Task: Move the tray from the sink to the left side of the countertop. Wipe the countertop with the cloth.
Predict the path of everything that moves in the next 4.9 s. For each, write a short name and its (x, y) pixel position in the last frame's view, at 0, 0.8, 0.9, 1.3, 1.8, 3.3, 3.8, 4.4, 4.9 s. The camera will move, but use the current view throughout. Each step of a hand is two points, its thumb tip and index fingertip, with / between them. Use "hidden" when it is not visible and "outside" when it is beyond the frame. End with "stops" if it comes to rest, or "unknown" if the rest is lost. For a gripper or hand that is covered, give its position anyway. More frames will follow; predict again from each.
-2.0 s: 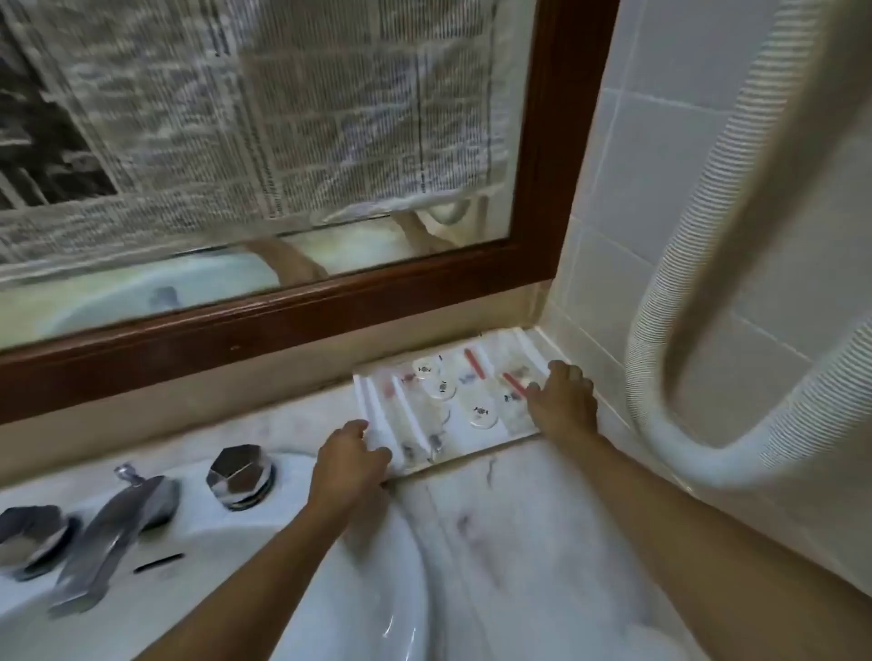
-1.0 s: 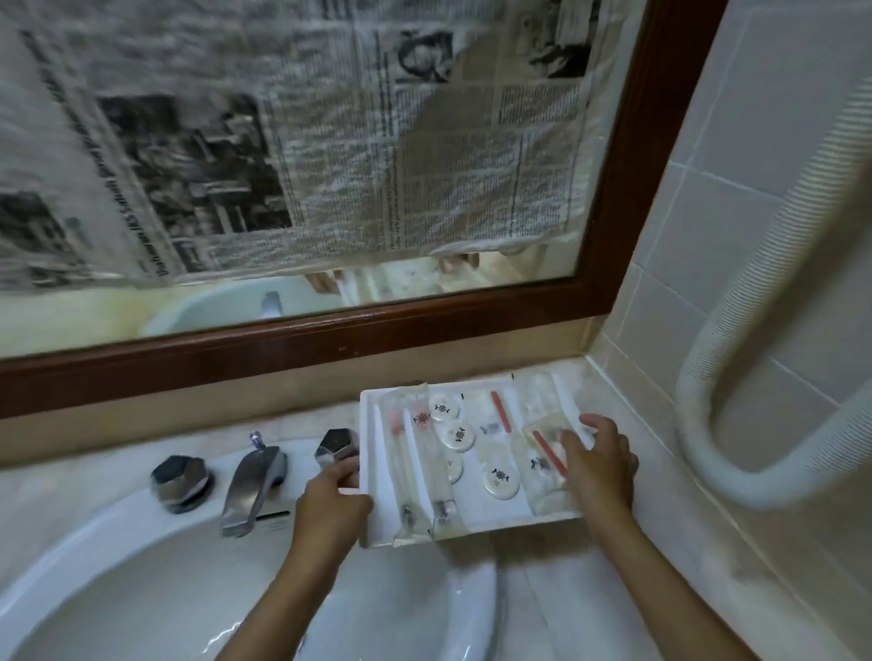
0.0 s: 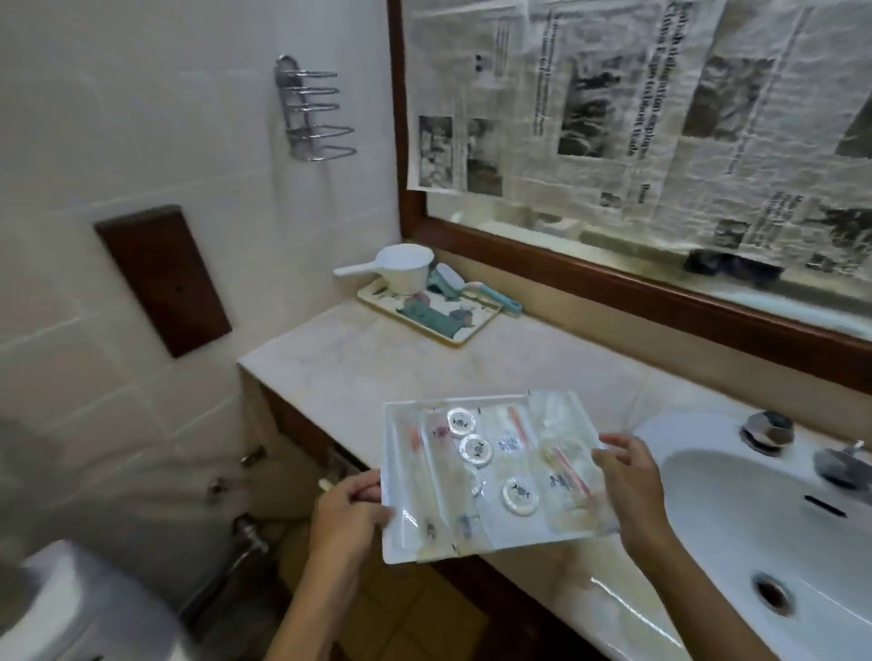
white tray of toiletries: (493, 472) (336, 382) (332, 379) (326, 371) (324, 360) stops
green cloth: (432, 318) (432, 318) (432, 318) (432, 318) (427, 314) (580, 371) (573, 410) (584, 384) (607, 383)
left hand: (388, 524)/(392, 481) (275, 403)/(265, 388) (277, 397)/(265, 384) (278, 389)/(278, 381) (361, 353)/(367, 338) (442, 380)/(451, 364) (471, 379)/(474, 371) stops
right hand: (595, 453)/(596, 436) (379, 328)/(377, 321) (371, 324)/(371, 317) (354, 313)/(359, 309) (408, 308)/(409, 302) (576, 370)/(575, 367) (559, 398)/(574, 385) (562, 374)/(576, 361) (583, 365)/(599, 357)

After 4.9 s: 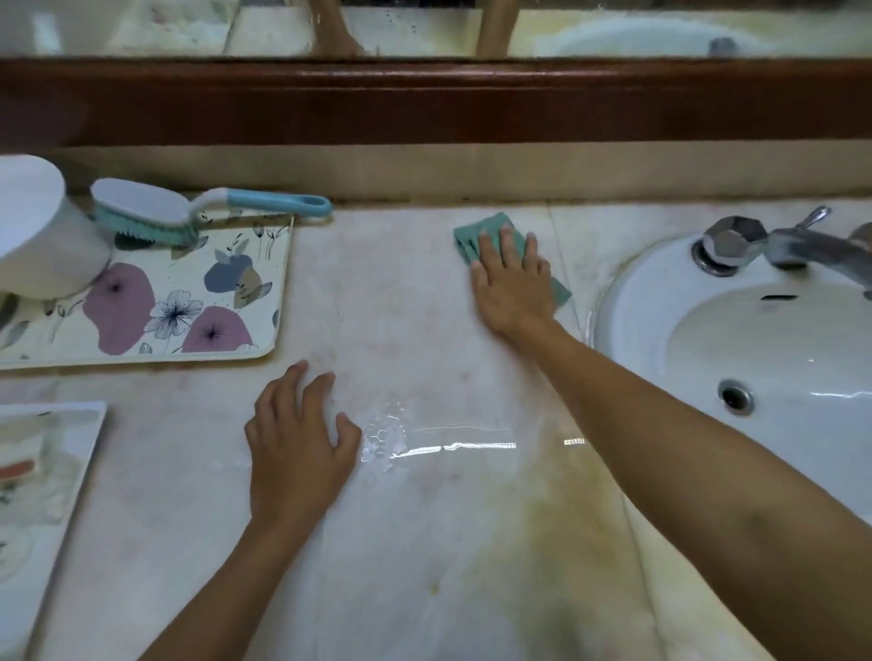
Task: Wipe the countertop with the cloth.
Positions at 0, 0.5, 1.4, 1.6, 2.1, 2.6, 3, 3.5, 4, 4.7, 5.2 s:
green cloth: (504, 259) (478, 385) (382, 440) (315, 607) (370, 497) (562, 595) (480, 452) (536, 496) (509, 276) (593, 446) (593, 499)
left hand: (340, 420)/(325, 382) (338, 419)/(325, 385) (238, 557)/(242, 506) (231, 557)/(237, 503) (240, 554)/(240, 506) (254, 542)/(263, 505) (386, 449)/(401, 419) (412, 414)/(414, 378) stops
right hand: (477, 264)/(487, 233) (483, 413)/(462, 371) (360, 462)/(367, 407) (308, 655)/(290, 585) (347, 514)/(359, 455) (524, 608)/(547, 542) (460, 474)/(460, 422) (507, 524)/(508, 464) (494, 290)/(491, 257) (581, 474)/(575, 420) (565, 517)/(572, 459)

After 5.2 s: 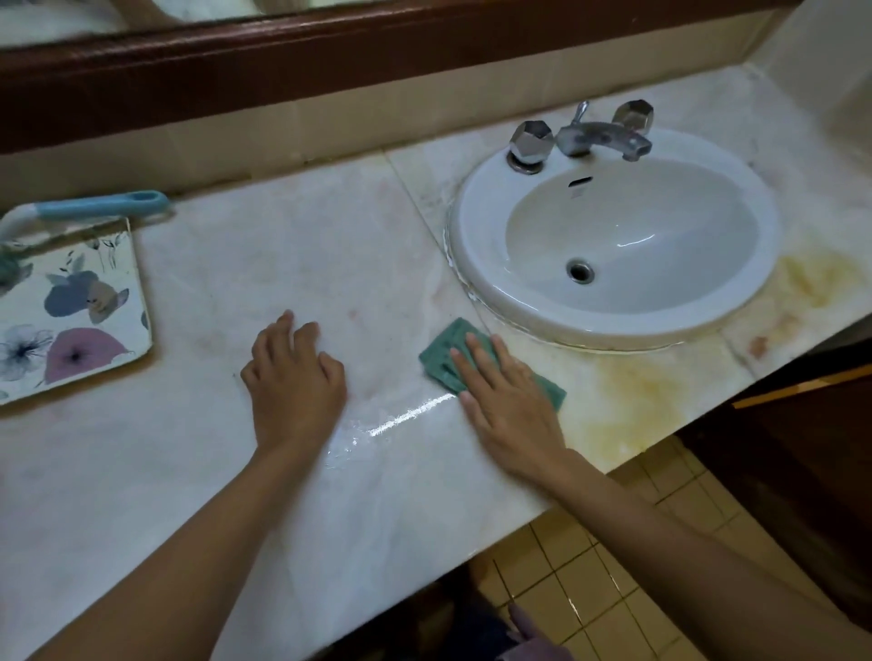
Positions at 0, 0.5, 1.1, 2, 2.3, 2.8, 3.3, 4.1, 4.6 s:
green cloth: (480, 365) (541, 373) (434, 357) (412, 457) (558, 422) (447, 463) (533, 417) (712, 368) (535, 361)
left hand: (319, 364)/(309, 337) (316, 361)/(308, 332) (316, 363)/(309, 334) (297, 362)/(308, 337) (308, 362)/(311, 340) (308, 373)/(303, 336) (441, 421)/(441, 383) (499, 412)/(477, 372) (490, 384)/(475, 356)
right hand: (465, 389)/(457, 344) (527, 392)/(528, 349) (416, 376)/(415, 333) (405, 492)/(383, 451) (557, 447)/(539, 404) (438, 498)/(422, 447) (505, 429)/(515, 378) (701, 393)/(695, 358) (528, 388)/(509, 348)

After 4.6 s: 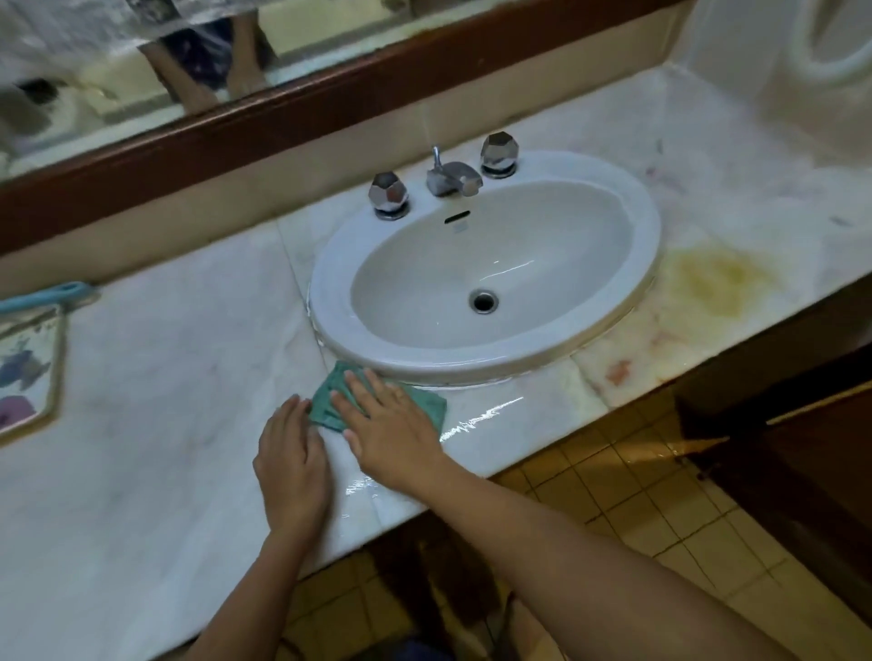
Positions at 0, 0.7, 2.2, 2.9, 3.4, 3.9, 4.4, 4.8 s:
green cloth: (365, 402) (602, 360) (785, 170) (725, 192) (771, 148) (749, 238) (719, 200) (708, 258)
left hand: (306, 427)/(305, 401) (341, 428)/(326, 400) (631, 259)/(620, 265) (639, 258)/(618, 266) (638, 259)/(620, 266) (633, 262)/(610, 270) (633, 262)/(621, 275) (603, 298)/(597, 292)
right hand: (350, 430)/(340, 391) (592, 376)/(599, 344) (759, 167)/(764, 150) (721, 200)/(692, 185) (759, 155)/(747, 137) (735, 248)/(717, 221) (707, 207)/(694, 186) (695, 269)/(673, 246)

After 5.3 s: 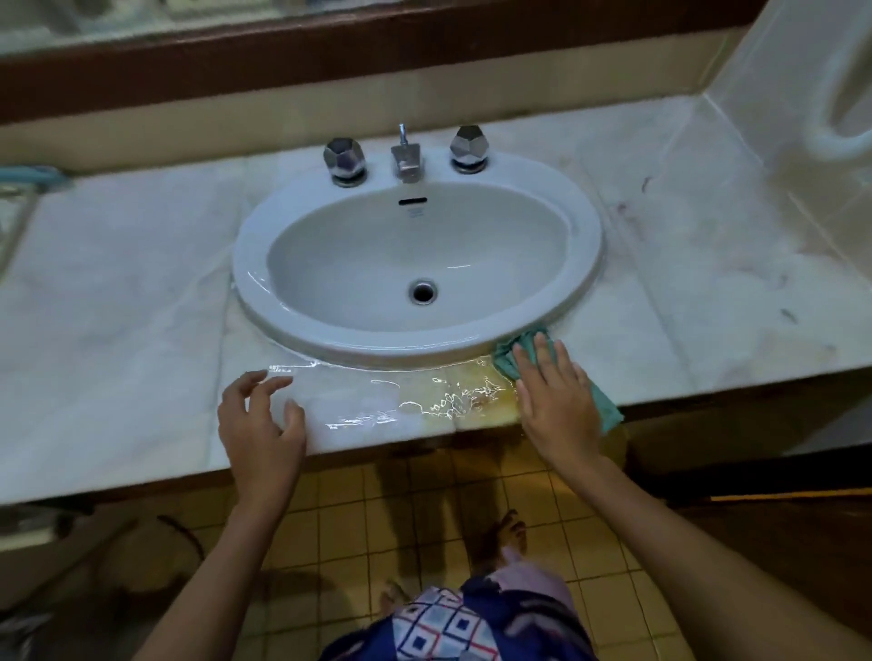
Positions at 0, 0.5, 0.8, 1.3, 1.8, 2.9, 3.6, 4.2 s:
green cloth: (545, 371) (403, 400) (345, 392) (252, 334) (225, 421) (159, 306) (303, 393) (432, 409)
left hand: (290, 405)/(292, 381) (159, 409)/(161, 390) (121, 411)/(114, 392) (120, 410)/(118, 393) (105, 415)/(119, 391) (44, 413)/(44, 394) (48, 408)/(46, 395) (203, 422)/(211, 397)
right hand: (519, 380)/(522, 349) (388, 421)/(379, 383) (327, 411)/(325, 376) (253, 354)/(243, 324) (208, 452)/(193, 420) (137, 325)/(136, 299) (279, 409)/(280, 368) (435, 391)/(415, 379)

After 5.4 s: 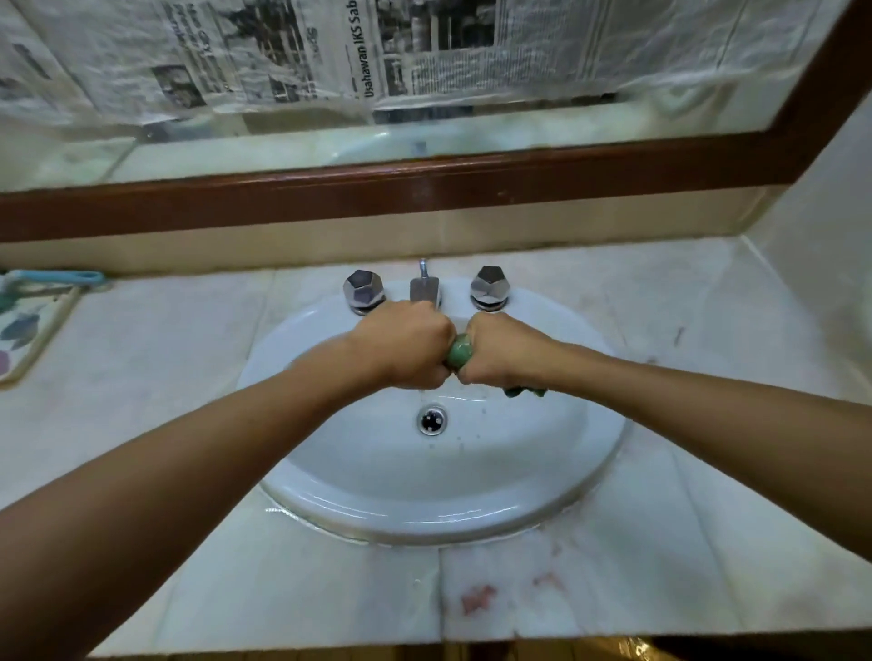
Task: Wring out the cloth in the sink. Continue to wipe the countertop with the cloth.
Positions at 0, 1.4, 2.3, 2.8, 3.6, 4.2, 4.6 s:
green cloth: (461, 353) (440, 369) (408, 414) (471, 444) (789, 413) (739, 417) (710, 307)
left hand: (439, 351)/(427, 350) (431, 383)/(413, 388) (414, 427)/(400, 427) (428, 408)/(451, 386) (542, 465)/(558, 437) (608, 429)/(590, 398) (620, 427)/(598, 400)
right hand: (471, 369)/(480, 362) (459, 377)/(462, 373) (442, 408)/(446, 392) (461, 428)/(447, 466) (804, 488)/(800, 444) (719, 426)/(715, 398) (688, 307)/(693, 289)

